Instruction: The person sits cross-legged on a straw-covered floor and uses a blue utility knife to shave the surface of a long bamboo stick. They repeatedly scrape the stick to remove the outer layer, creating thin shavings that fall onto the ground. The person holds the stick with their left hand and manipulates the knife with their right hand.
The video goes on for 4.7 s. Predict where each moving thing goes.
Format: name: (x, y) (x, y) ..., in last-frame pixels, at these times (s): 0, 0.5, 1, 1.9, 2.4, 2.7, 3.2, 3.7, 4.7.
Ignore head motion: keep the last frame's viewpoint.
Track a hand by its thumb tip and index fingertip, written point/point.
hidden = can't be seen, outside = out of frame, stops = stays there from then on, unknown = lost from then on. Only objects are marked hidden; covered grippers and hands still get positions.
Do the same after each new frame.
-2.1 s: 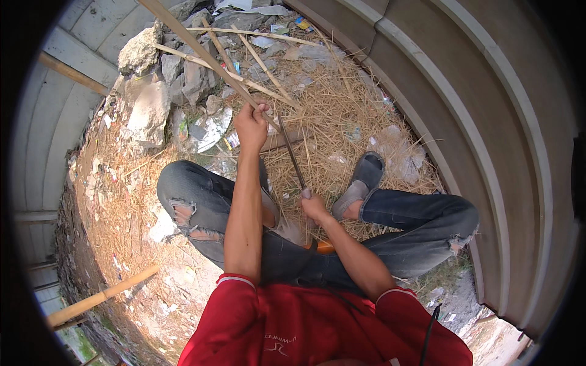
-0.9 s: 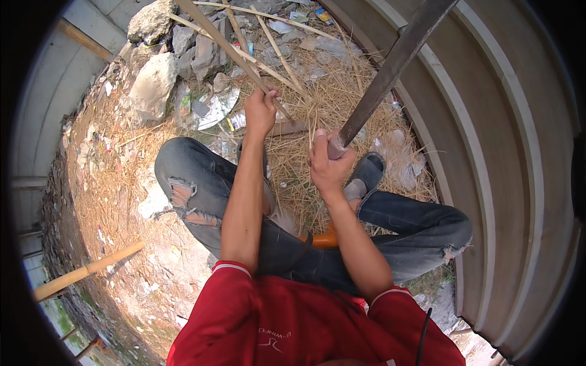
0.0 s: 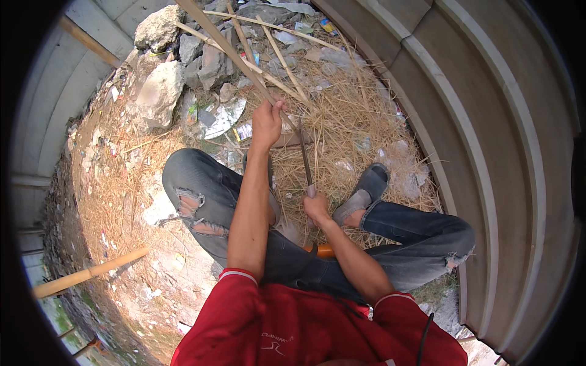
long bamboo stick: (242, 66) (247, 63) (241, 66) (254, 76) (272, 69) (244, 62) (255, 63) (255, 62) (204, 70)
machete: (306, 165) (309, 173) (312, 157) (383, 63) (334, 101) (353, 93) (310, 145) (304, 164) (365, 71)
left hand: (277, 101)/(281, 100) (273, 81)/(286, 89) (271, 80)/(274, 101) (278, 81)/(267, 98) (296, 89)/(281, 102) (266, 84)/(273, 103) (257, 89)/(277, 103) (267, 86)/(277, 99) (241, 91)/(261, 101)
right hand: (303, 194)/(305, 198) (311, 202)/(314, 206) (311, 182)/(312, 190) (340, 92)/(345, 105) (326, 144)/(330, 150) (327, 144)/(331, 151) (310, 187)/(313, 193) (301, 194)/(305, 199) (331, 107)/(333, 123)

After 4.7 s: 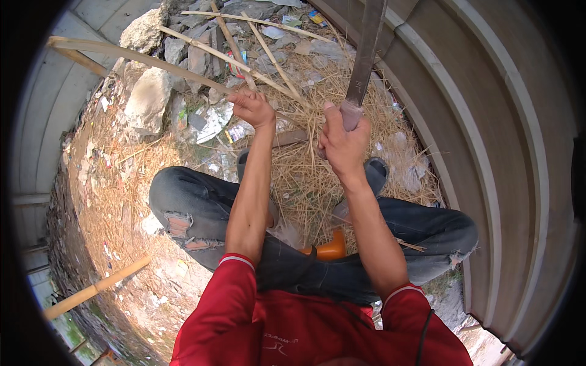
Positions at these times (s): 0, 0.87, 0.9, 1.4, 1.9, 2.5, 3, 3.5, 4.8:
long bamboo stick: (188, 75) (198, 78) (196, 78) (196, 79) (204, 76) (219, 70) (205, 75) stops
machete: (363, 66) (346, 118) (313, 141) (342, 115) (364, 93) (303, 140) (386, 88) (338, 92) (375, 85)
left hand: (228, 95)/(251, 102) (225, 100)/(247, 109) (223, 102)/(245, 111) (225, 103)/(247, 111) (226, 100)/(249, 111) (231, 93)/(253, 107) (232, 92)/(253, 105) (247, 99)/(263, 110) (245, 98)/(263, 107)
right hand: (326, 108)/(329, 124) (308, 170)/(312, 176) (309, 175)/(313, 180) (324, 161)/(325, 169) (314, 151)/(313, 158) (310, 178)/(311, 182) (318, 146)/(325, 156) (317, 148)/(321, 160) (318, 141)/(323, 152)

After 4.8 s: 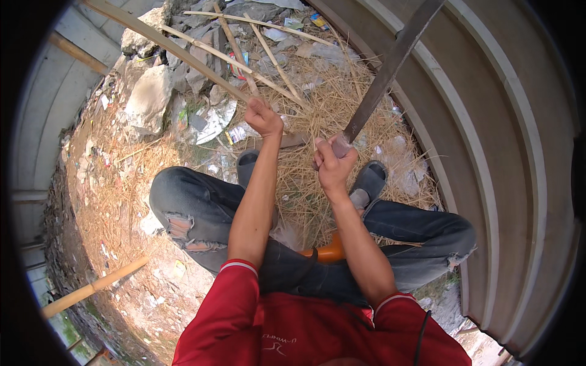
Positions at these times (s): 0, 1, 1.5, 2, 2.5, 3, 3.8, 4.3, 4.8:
long bamboo stick: (209, 73) (231, 59) (220, 61) (229, 61) (191, 65) (218, 53) (158, 88) (237, 135) (336, 210)
machete: (377, 90) (306, 180) (362, 112) (327, 118) (353, 151) (308, 188) (326, 164) (511, 211) (428, 263)
left hand: (248, 99)/(265, 109) (261, 99)/(273, 112) (249, 96)/(264, 105) (252, 95)/(266, 105) (229, 101)/(247, 111) (230, 106)/(254, 111) (170, 95)/(201, 99) (156, 180)/(193, 176) (265, 215)/(293, 191)
right hand: (319, 144)/(324, 155) (305, 200)/(300, 203) (320, 166)/(320, 178) (306, 170)/(308, 177) (327, 177)/(329, 186) (298, 198)/(300, 203) (310, 189)/(313, 194) (485, 228)/(476, 236) (390, 265)/(391, 270)

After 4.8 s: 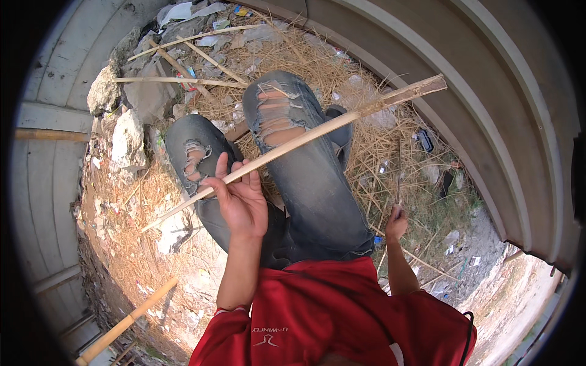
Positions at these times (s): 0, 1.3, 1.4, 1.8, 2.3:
long bamboo stick: (270, 156) (246, 197) (244, 197) (271, 195) (239, 140)
machete: (398, 178) (382, 192) stops
blue utility knife: (377, 241) hidden hidden hidden (448, 139)
left hand: (203, 182)/(224, 155) (348, 249)/(358, 230) (348, 247)/(358, 231) (356, 202)/(363, 186) (266, 105)/(266, 98)
right hand: (395, 204)/(399, 210) (364, 224)/(367, 221) (364, 225)/(368, 221) (370, 221)/(375, 219) (467, 143)/(458, 123)

